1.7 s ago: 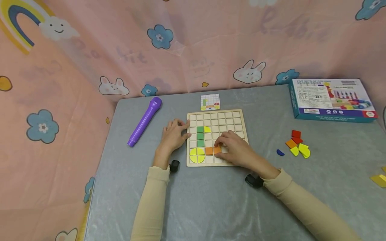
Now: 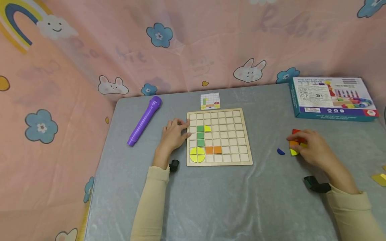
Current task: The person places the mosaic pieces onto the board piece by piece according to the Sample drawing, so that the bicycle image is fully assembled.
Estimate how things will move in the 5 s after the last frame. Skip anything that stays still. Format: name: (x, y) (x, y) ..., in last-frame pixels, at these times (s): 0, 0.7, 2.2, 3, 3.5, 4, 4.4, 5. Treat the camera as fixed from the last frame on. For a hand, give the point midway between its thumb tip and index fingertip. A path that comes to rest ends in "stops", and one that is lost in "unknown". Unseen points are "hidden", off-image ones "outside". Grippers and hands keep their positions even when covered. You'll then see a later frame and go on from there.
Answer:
orange square tile: (293, 144) (295, 145) (225, 149) stops
blue semicircle tile: (280, 152) (280, 152) (280, 152) (280, 152) (280, 152) (280, 152) (279, 150) (236, 148)
right hand: (294, 143) (296, 144) (229, 148) (229, 149) (245, 148) (282, 148) (280, 151) (238, 151)

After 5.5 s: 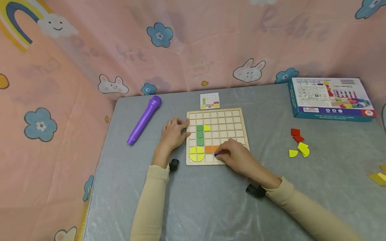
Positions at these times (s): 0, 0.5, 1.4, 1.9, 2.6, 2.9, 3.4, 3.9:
yellow quarter-circle tile: (303, 149) (303, 149) hidden hidden (303, 149) (303, 152) (280, 146) (247, 144)
right hand: (221, 156) (221, 153) (270, 147) (301, 145) (308, 147) (307, 150) (282, 142) (251, 142)

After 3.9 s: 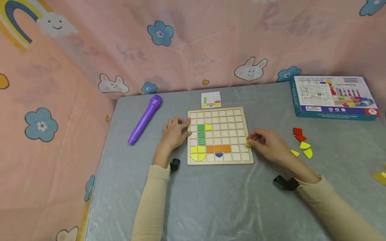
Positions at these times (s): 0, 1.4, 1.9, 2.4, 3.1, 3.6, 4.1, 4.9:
yellow quarter-circle tile: (249, 143) (235, 149) stops
yellow quarter-circle tile: (295, 153) (295, 153) (295, 153) (294, 153) (293, 153) (282, 148) (260, 142) (243, 148)
right hand: (253, 141) (240, 146) (253, 143) (282, 147) (296, 153) (282, 149) (264, 141) (247, 146)

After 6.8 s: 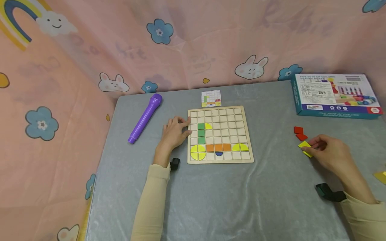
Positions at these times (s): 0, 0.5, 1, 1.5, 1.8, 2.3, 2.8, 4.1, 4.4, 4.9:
yellow quarter-circle tile: (304, 145) (297, 141) (270, 141) (241, 152) (236, 154) stops
yellow quarter-circle tile: (308, 154) (308, 154) (308, 154) (308, 154) (308, 154) (308, 154) (308, 154) (310, 153) (302, 151) (260, 150)
right hand: (312, 147) (299, 139) (272, 142) (244, 152) (240, 156) (241, 155) (257, 149) (309, 153) (299, 150) (262, 150)

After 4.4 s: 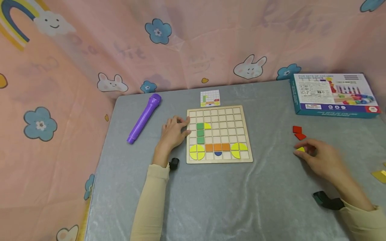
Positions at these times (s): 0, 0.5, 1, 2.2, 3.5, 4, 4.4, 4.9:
yellow quarter-circle tile: (300, 150) (259, 150) (244, 153) stops
red square tile: (297, 129) (297, 129) (297, 129) (297, 129) (292, 129) (255, 135) (243, 137) (242, 138)
right hand: (298, 150) (261, 150) (247, 153) (289, 132) (291, 128) (259, 132) (246, 135) (246, 135)

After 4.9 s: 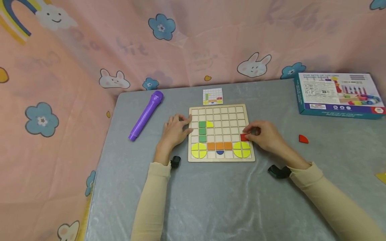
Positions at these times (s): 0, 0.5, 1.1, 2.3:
red quarter-circle tile: (303, 139) (302, 139) (301, 139) (243, 133)
right hand: (249, 134) (285, 135) (306, 139) (247, 131)

